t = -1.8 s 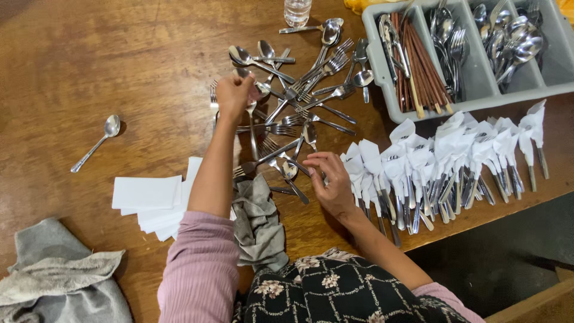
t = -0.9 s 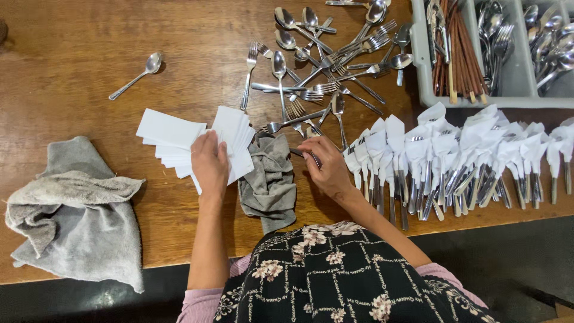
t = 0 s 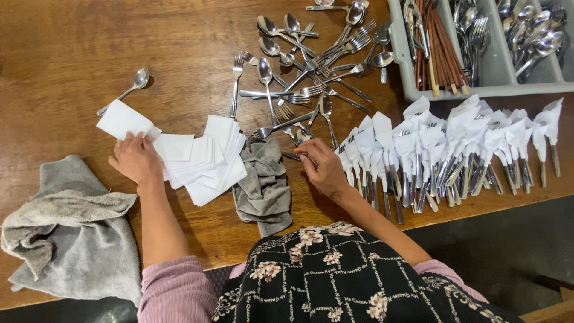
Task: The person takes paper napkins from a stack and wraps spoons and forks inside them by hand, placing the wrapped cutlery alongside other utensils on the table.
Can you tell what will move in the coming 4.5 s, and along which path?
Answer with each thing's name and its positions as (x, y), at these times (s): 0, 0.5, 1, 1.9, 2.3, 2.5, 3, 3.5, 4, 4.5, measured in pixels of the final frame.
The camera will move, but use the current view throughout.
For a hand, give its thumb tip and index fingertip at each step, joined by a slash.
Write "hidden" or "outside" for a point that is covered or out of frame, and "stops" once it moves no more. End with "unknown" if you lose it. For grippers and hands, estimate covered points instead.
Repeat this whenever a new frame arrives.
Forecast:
white paper napkin: (143, 133) (263, 127) (298, 130) (261, 137) (250, 122) (267, 137) (291, 156) (295, 143) (296, 131) (311, 165)
left hand: (147, 138)/(141, 133) (242, 125)/(244, 128) (250, 126)/(238, 110) (237, 122)/(245, 116) (219, 117)/(229, 105) (236, 115)/(251, 100) (271, 141)/(250, 121) (295, 145)/(274, 111) (280, 144)/(285, 139) (270, 150)/(281, 148)
right hand: (304, 157)/(299, 152) (302, 142)/(310, 101) (309, 134)/(307, 129) (309, 154)/(309, 153) (313, 145)/(316, 154) (319, 146)/(314, 153) (317, 151)/(312, 157) (293, 165)/(298, 133) (316, 136)/(313, 128) (325, 131)/(322, 131)

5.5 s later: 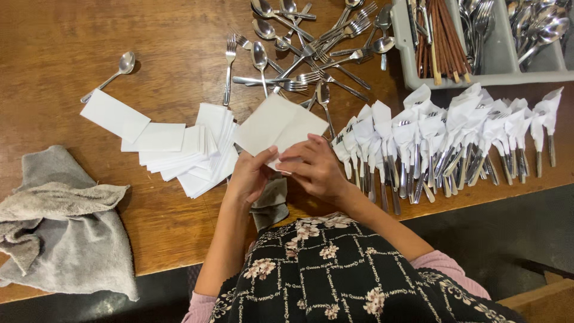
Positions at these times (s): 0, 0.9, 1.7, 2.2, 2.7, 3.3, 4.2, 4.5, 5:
white paper napkin: (280, 127) (234, 135) (239, 121) (265, 129) (259, 141) (265, 127) (200, 145) (213, 139) (232, 137)
metal spoon: (263, 72) (263, 72) (239, 119) (268, 124) (268, 128) (258, 131) (207, 146) (215, 137) (237, 136)
pile of loose spoons and forks: (308, 51) (308, 51) (308, 51) (308, 51) (308, 51) (308, 51) (299, 47) (284, 52) (282, 76)
left hand: (271, 148)/(276, 141) (228, 156)/(230, 144) (237, 141)/(239, 130) (263, 152)/(259, 140) (244, 152)/(254, 146) (256, 128)/(258, 122) (190, 149)/(190, 140) (205, 145)/(205, 135) (221, 141)/(224, 133)
right hand: (288, 172)/(281, 168) (273, 97)/(280, 93) (270, 139)/(267, 141) (284, 144)/(284, 142) (287, 147)/(284, 136) (284, 153)/(280, 142) (300, 49)/(298, 37) (269, 65)/(281, 43) (309, 47)/(333, 24)

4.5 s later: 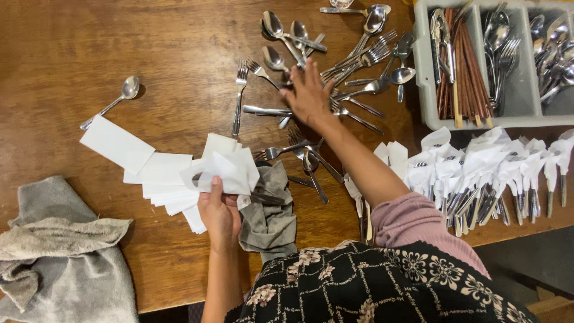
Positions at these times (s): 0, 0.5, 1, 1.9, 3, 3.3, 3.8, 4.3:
white paper napkin: (224, 171) (244, 169) (269, 174) (283, 175) (281, 163) (294, 141) (297, 147) (285, 143)
metal spoon: (235, 190) (254, 189) (277, 195) (290, 195) (293, 184) (301, 170) (295, 175) (306, 169)
metal fork: hidden hidden hidden hidden (568, 37) (318, 152) (290, 163) (309, 171)
pile of loose spoons and forks: (300, 81) (296, 103) (306, 96) (297, 103) stops
left hand: (216, 179)/(215, 166) (233, 174)/(236, 164) (260, 177)/(263, 169) (270, 175)/(274, 169) (271, 167)/(275, 160) (282, 147)/(287, 139) (288, 152)/(291, 146) (283, 155)/(282, 140)
right hand: (282, 90)/(295, 67) (324, 73)/(349, 49) (334, 90)/(340, 64) (511, 81)/(519, 77) (568, 30)/(562, 24) (331, 164)/(328, 155) (310, 180)/(306, 171) (321, 182)/(315, 168)

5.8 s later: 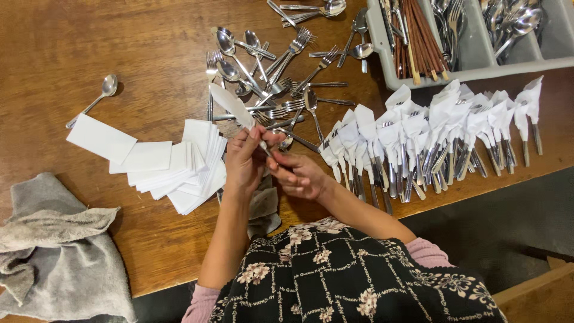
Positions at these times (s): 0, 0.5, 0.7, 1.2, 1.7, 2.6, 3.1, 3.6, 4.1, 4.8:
white paper napkin: (235, 108) (235, 110) (247, 113) (285, 120) (321, 119) (371, 128) hidden hidden hidden hidden
white paper napkin: (101, 139) (101, 139) (101, 139) (101, 139) (101, 139) (97, 137) (155, 101) (259, 124) (265, 122) (271, 118)
metal spoon: (260, 142) (260, 143) (270, 146) (304, 147) (336, 146) (372, 156) hidden hidden hidden hidden
metal fork: (262, 144) (262, 145) (272, 148) (305, 148) (337, 144) (372, 156) hidden hidden hidden hidden
left hand: (254, 130)/(263, 130) (248, 125)/(257, 129) (264, 129)/(270, 134) (303, 136)/(307, 140) (339, 139)/(337, 151) (122, 144)/(107, 131) (162, 118)/(163, 116) (248, 145)/(252, 139) (257, 160)/(270, 149) (246, 136)/(252, 130)
right hand: (277, 148)/(270, 163) (278, 153)/(272, 168) (286, 156)/(274, 167) (304, 162)/(308, 157) (336, 155)/(335, 151) (361, 127)/(376, 114) (258, 131)/(255, 121) (274, 118)/(267, 107) (280, 123)/(273, 123) (284, 133)/(281, 123)

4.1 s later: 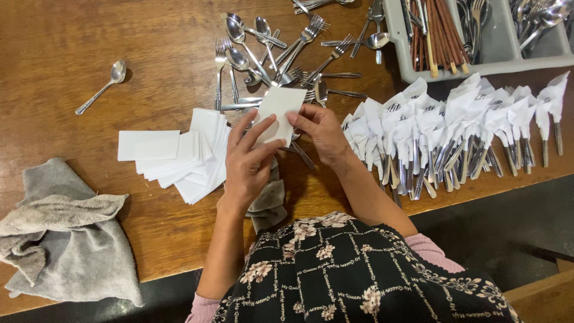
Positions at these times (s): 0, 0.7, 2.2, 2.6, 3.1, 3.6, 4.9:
white paper napkin: (279, 114) (285, 110) (288, 113) (288, 111) (289, 115) (292, 134) (289, 122)
left hand: (269, 153)/(283, 142) (259, 127)/(265, 121) (292, 138)/(287, 120) (288, 136)/(286, 118) (293, 138)/(284, 115) (310, 151)/(259, 100) (253, 135)/(258, 125)
right hand: (293, 116)/(287, 115) (298, 126)/(295, 116) (295, 126)/(295, 115) (297, 123)/(294, 114) (302, 110)/(299, 107) (299, 126)/(307, 127) (313, 123)/(312, 111)

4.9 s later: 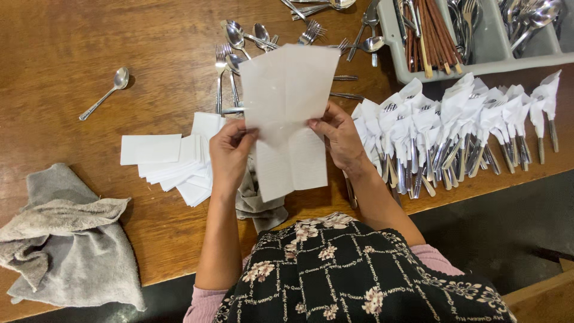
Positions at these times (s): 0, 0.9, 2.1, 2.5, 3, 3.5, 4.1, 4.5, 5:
white paper napkin: (288, 121) (282, 156) (281, 110) (284, 110) (299, 117) (274, 126) (263, 120) (257, 120) (263, 120)
metal spoon: (370, 45) (370, 45) (370, 45) (370, 45) (370, 45) (370, 45) (383, 46) (369, 26) (280, 120)
left hand: (253, 135)/(258, 125) (244, 126)/(245, 112) (262, 137)/(270, 124) (279, 137)/(277, 123) (264, 141)/(276, 126) (280, 141)/(277, 135) (271, 134)/(262, 125) (266, 135)/(259, 127) (274, 138)/(271, 130)
right hand: (312, 123)/(311, 111) (310, 119)/(309, 116) (297, 135)/(294, 129) (298, 123)/(307, 103) (309, 129)/(306, 121) (297, 129)/(294, 126) (362, 54)/(361, 50) (370, 38)/(364, 37) (301, 140)/(296, 127)

